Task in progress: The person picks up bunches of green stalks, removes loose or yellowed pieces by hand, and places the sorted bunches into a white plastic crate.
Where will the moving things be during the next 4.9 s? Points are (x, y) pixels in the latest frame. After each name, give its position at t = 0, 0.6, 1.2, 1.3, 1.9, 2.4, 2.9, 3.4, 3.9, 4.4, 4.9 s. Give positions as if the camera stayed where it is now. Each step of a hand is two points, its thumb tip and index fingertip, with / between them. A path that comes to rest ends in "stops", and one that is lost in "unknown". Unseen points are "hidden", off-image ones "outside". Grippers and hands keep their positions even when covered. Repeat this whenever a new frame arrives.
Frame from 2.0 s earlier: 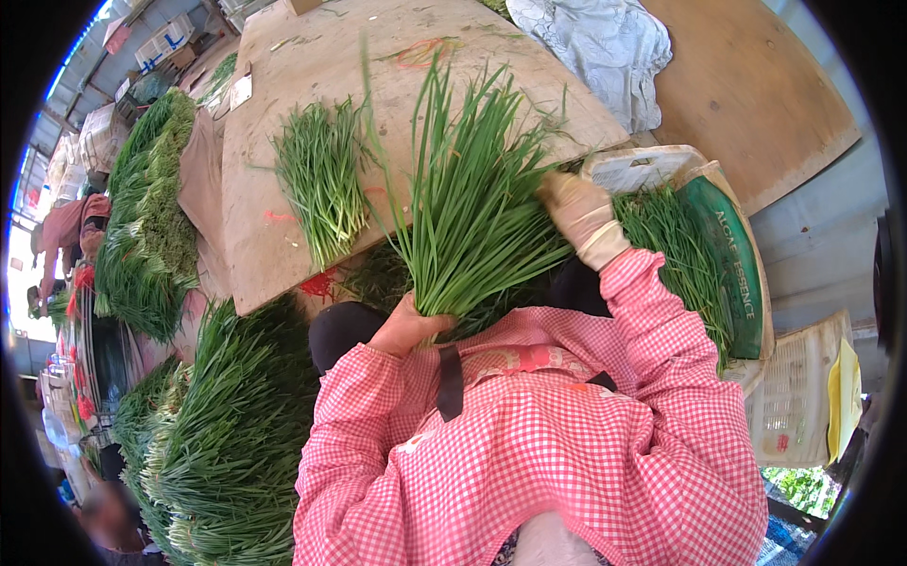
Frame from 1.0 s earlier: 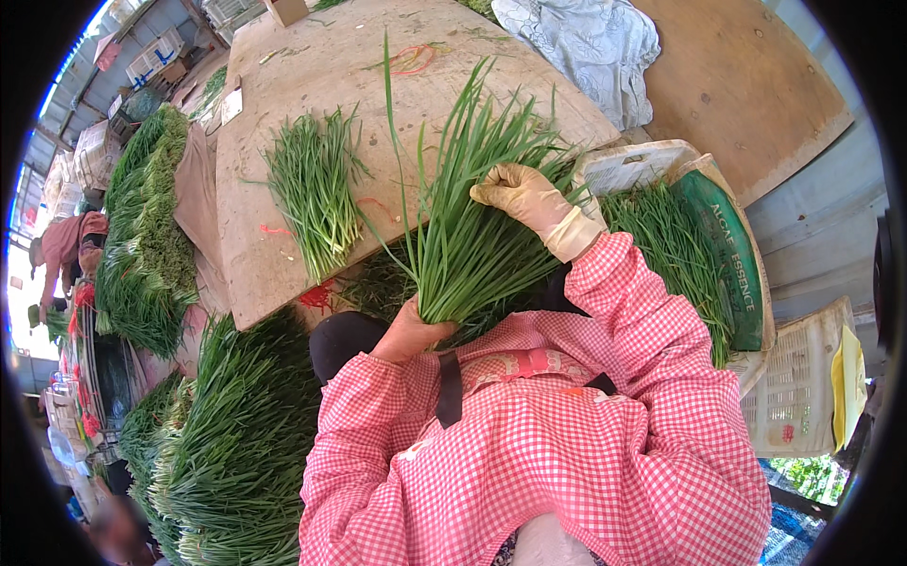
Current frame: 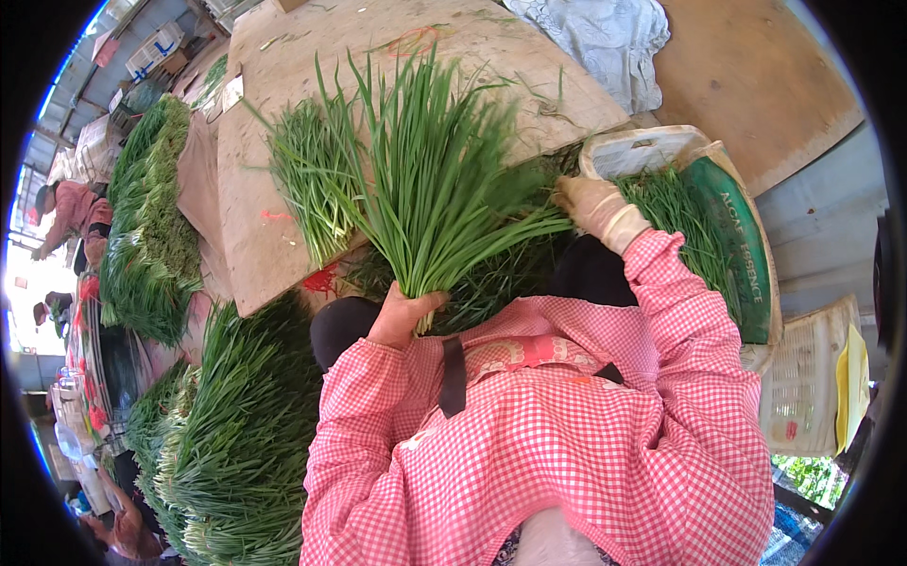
bunch of green chive stalks: (425, 191) (418, 187) (392, 198) (396, 176) (409, 183) (455, 185) (461, 181) (455, 185) (443, 183) (438, 183) (419, 186)
left hand: (442, 297)/(443, 274) (438, 290)/(438, 272) (424, 290)/(426, 268) (422, 287)/(422, 268) (435, 292)/(434, 272) (451, 310)/(456, 273) (453, 304)/(456, 269) (455, 304)/(459, 270) (448, 299)/(449, 272) (445, 297)/(446, 275) (435, 288)/(434, 269)
right hand: (557, 197)/(564, 192) (535, 223)/(513, 200) (586, 199)/(587, 188) (591, 189)/(593, 182) (530, 294)/(525, 290) (519, 160)/(517, 157) (571, 123)/(584, 125) (525, 167)/(531, 165) (602, 122)/(589, 119) (572, 219)/(566, 206) (513, 258)/(514, 225)

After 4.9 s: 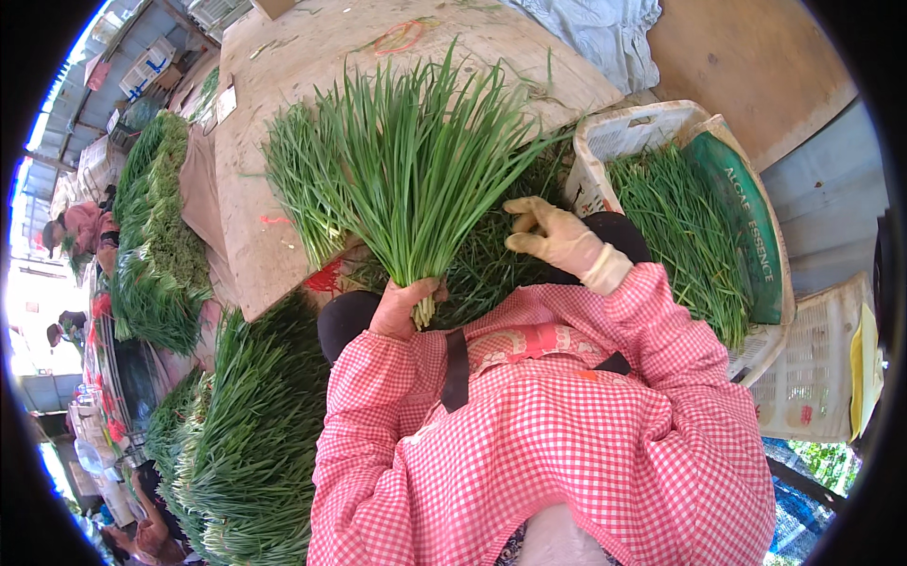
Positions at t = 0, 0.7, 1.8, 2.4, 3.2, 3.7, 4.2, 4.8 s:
bunch of green chive stalks: (414, 177) (534, 179) (471, 193) (472, 184) (432, 179) (433, 170) (437, 176) (452, 155)
left hand: (435, 279)/(434, 260) (474, 261)/(471, 226) (484, 282)/(497, 265) (496, 273)/(495, 256) (472, 246)/(470, 235) (470, 252)/(471, 235) (472, 255)/(473, 241) (483, 269)/(482, 245)
right hand: (513, 245)/(514, 212) (495, 210)/(486, 209) (493, 225)/(469, 247) (477, 251)/(495, 237) (550, 209)/(554, 207) (468, 230)/(485, 229) (608, 169)/(584, 174) (489, 208)/(482, 190)

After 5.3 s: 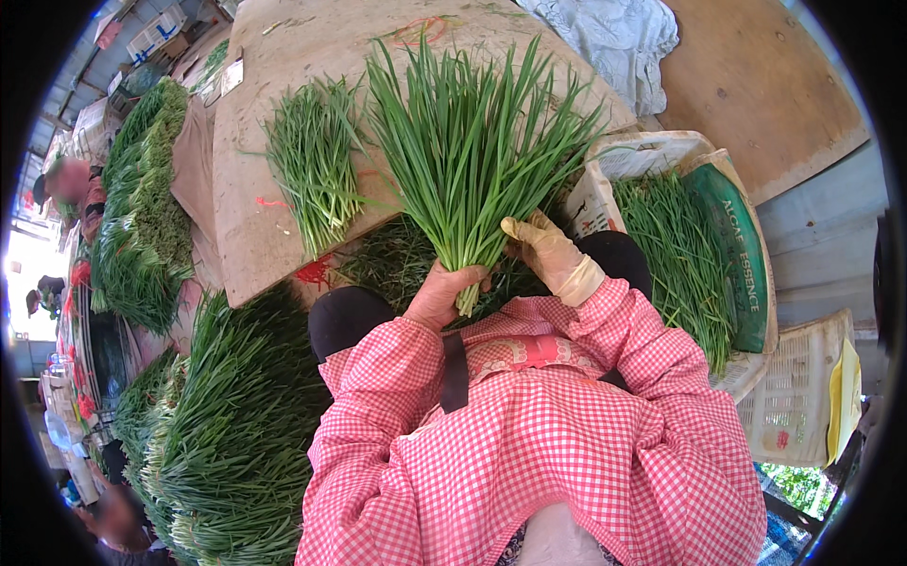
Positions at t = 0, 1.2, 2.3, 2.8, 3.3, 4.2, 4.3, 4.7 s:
bunch of green chive stalks: (471, 163) (477, 172) (485, 165) (521, 165) (514, 200) outside (458, 28) (360, 79)
left hand: (482, 269)/(483, 245) (488, 280)/(492, 257) (487, 268)/(476, 241) (495, 290)/(475, 252) (488, 308)/(478, 282) (486, 137)/(474, 99) (482, 139)/(475, 108) (430, 129)/(415, 104)
right hand: (508, 221)/(501, 206) (524, 215)/(532, 204) (461, 271)/(452, 249) (492, 208)/(490, 202) (492, 228)/(483, 233) (424, 90)/(426, 61) (434, 103)/(438, 76) (406, 150)/(404, 100)

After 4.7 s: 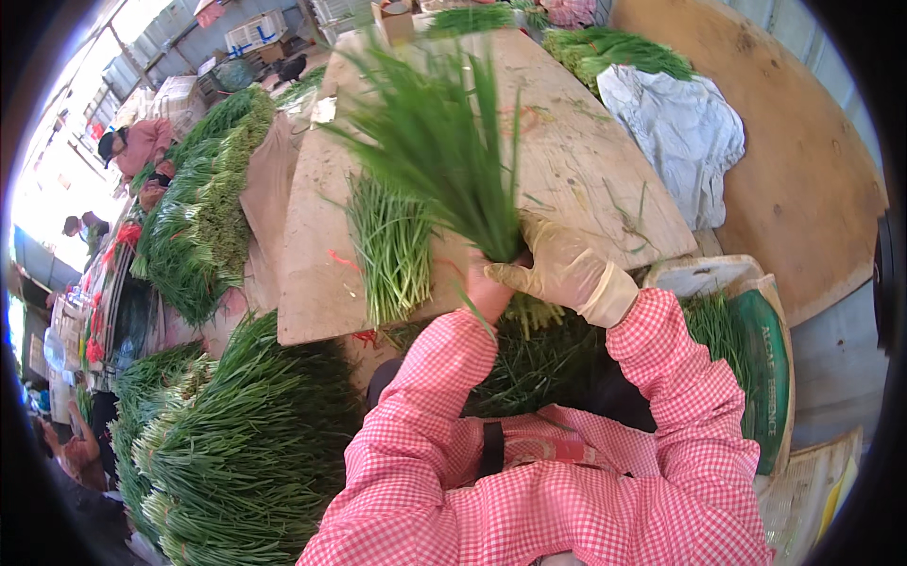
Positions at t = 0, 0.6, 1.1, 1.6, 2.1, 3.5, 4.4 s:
bunch of green chive stalks: (461, 177) (421, 223) (405, 230) (391, 257) (422, 250) (451, 257) (443, 231)
left hand: (515, 242)/(505, 211) (482, 261)/(477, 235) (464, 267)/(456, 236) (419, 262)/(434, 262) (443, 254)/(446, 241) (470, 267)/(473, 228) (484, 268)/(490, 237)
right hand: (494, 265)/(498, 210) (593, 232)/(618, 209) (553, 392)/(544, 364) (533, 340)/(532, 349) (567, 294)/(560, 300) (547, 326)/(550, 328) (557, 329)/(560, 329)

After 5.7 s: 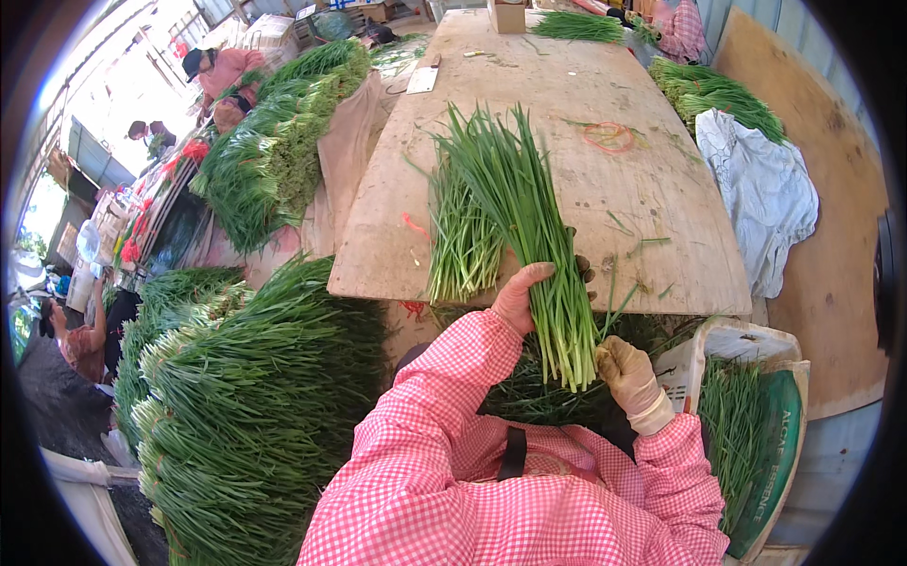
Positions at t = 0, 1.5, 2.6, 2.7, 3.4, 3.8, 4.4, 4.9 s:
bunch of green chive stalks: (536, 233) (607, 275) (597, 292) (589, 301) (596, 315) (584, 312) (622, 286) (602, 292)
left hand: (550, 268)/(569, 242) (591, 330)/(592, 319) (581, 374)/(593, 371) (576, 391)/(587, 374) (563, 407)/(572, 381) (570, 401)/(583, 382) (577, 399)/(587, 365) (572, 403)/(581, 380)
right hand: (599, 353)/(604, 358) (596, 337)/(586, 346) (563, 378)/(539, 405) (546, 412)/(536, 437) (618, 335)/(619, 346) (767, 406)/(745, 400) (601, 346)/(611, 322) (712, 332)/(712, 316)

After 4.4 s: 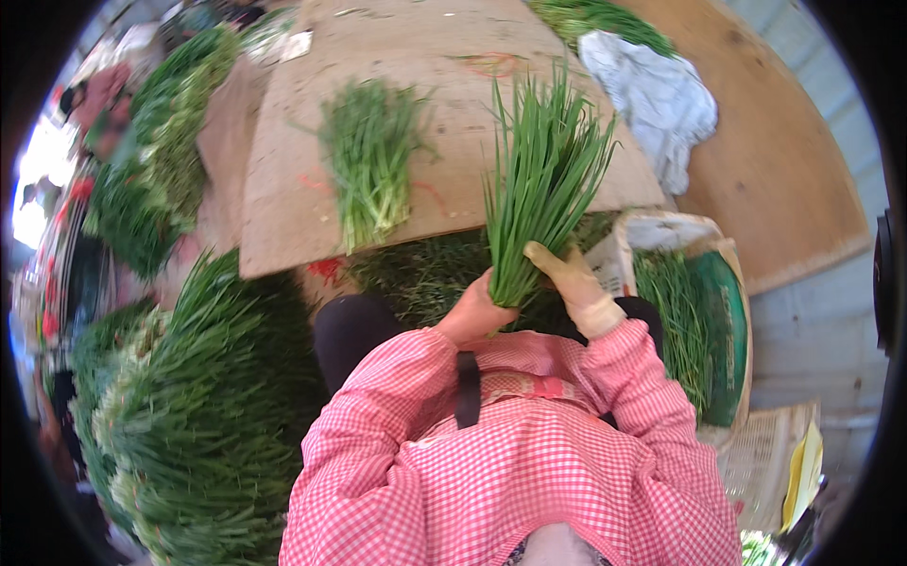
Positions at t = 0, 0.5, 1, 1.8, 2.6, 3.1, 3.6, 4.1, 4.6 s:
bunch of green chive stalks: (536, 191) (516, 201) (539, 195) (552, 208) (548, 205) (562, 204) (540, 190) (473, 188) (487, 194)
left hand: (521, 309)/(520, 275) (517, 314)/(519, 291) (519, 318)/(524, 298) (521, 329)/(532, 308) (522, 306)/(525, 280) (526, 306)/(526, 267) (525, 293)/(526, 259) (495, 272)/(497, 256) (499, 276)/(505, 260)
right hand: (531, 250)/(533, 227) (634, 220)/(629, 206) (635, 192)/(655, 150) (591, 193)/(600, 185) (619, 141)/(615, 102) (624, 144)/(623, 133) (681, 188)/(683, 188) (545, 322)/(536, 296) (523, 278)/(526, 267)

